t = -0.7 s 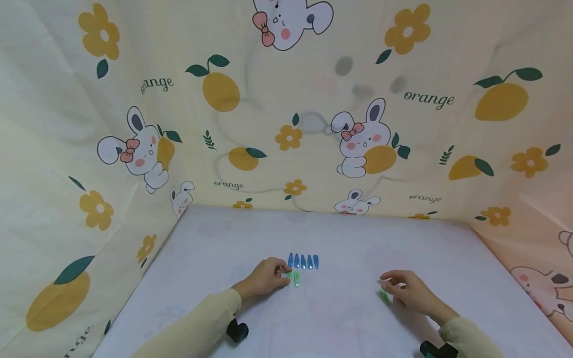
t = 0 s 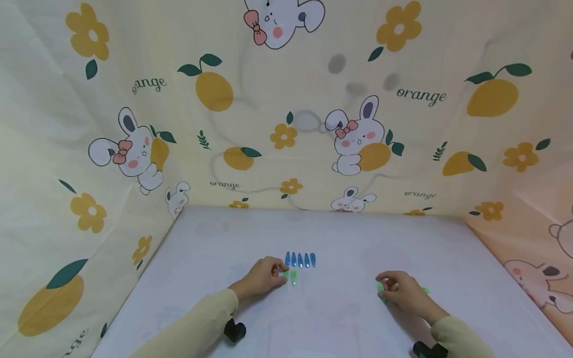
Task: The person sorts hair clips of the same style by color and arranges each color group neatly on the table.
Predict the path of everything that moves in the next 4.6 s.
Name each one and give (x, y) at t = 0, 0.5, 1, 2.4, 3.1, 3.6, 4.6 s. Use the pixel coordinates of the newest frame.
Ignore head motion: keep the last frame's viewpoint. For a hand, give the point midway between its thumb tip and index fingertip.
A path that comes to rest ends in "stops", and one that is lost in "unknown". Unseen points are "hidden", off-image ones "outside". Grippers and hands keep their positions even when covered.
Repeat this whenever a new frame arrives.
green snap hair clip: (381, 290) (376, 280) (359, 269) (318, 269) (302, 276) stops
right hand: (381, 288) (378, 278) (362, 267) (322, 265) (308, 274) stops

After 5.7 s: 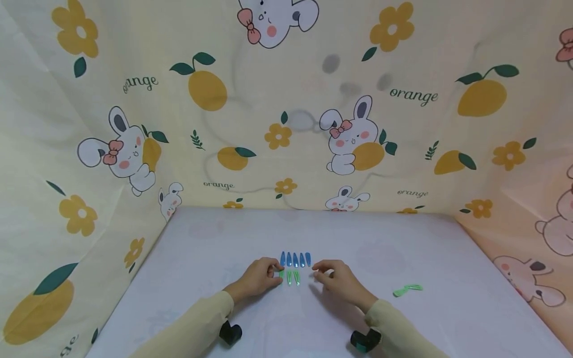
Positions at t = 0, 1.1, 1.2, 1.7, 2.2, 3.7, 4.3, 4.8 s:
green snap hair clip: (414, 287) (414, 287) (414, 287) (414, 287) (414, 287) (406, 276) (403, 272) (391, 265)
right hand: (318, 272) (365, 278) (367, 278) (391, 278) (410, 282) (409, 274) (408, 269) (395, 264)

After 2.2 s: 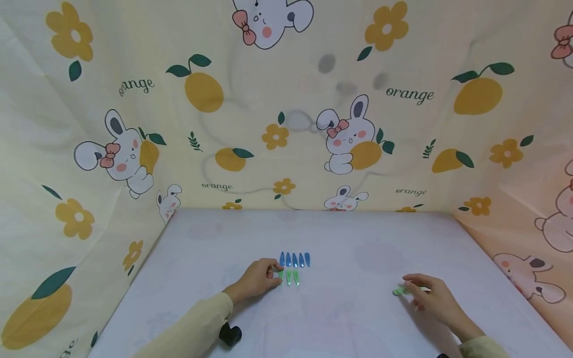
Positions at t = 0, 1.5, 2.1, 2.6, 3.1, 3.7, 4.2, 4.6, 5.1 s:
green snap hair clip: (407, 285) (405, 275) (402, 271) (390, 264) (375, 263) (351, 269) (333, 272) (322, 273) (307, 275)
right hand: (409, 281) (408, 273) (407, 268) (395, 263) (378, 262) (355, 265) (338, 268) (327, 270) (312, 271)

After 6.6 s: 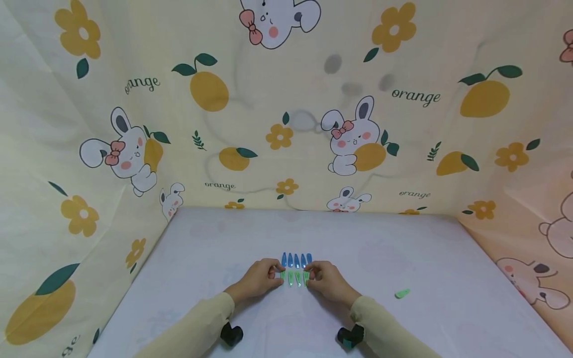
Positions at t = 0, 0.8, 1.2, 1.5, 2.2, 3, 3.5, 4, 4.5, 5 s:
right hand: (309, 277) (309, 278) (309, 278) (309, 276) (318, 272) (342, 273) (366, 274) (389, 274) (405, 284) (406, 293)

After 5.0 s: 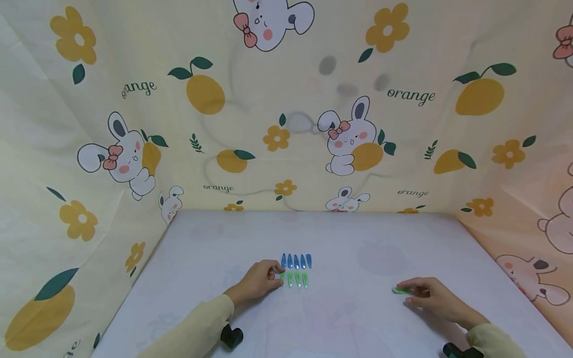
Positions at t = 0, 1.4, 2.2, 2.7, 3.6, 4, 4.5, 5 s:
green snap hair clip: (401, 291) (400, 291) (389, 286) (366, 282) (327, 279) (317, 277) (313, 278) (312, 279)
right hand: (406, 292) (402, 293) (392, 287) (369, 281) (331, 278) (321, 277) (316, 278) (316, 279)

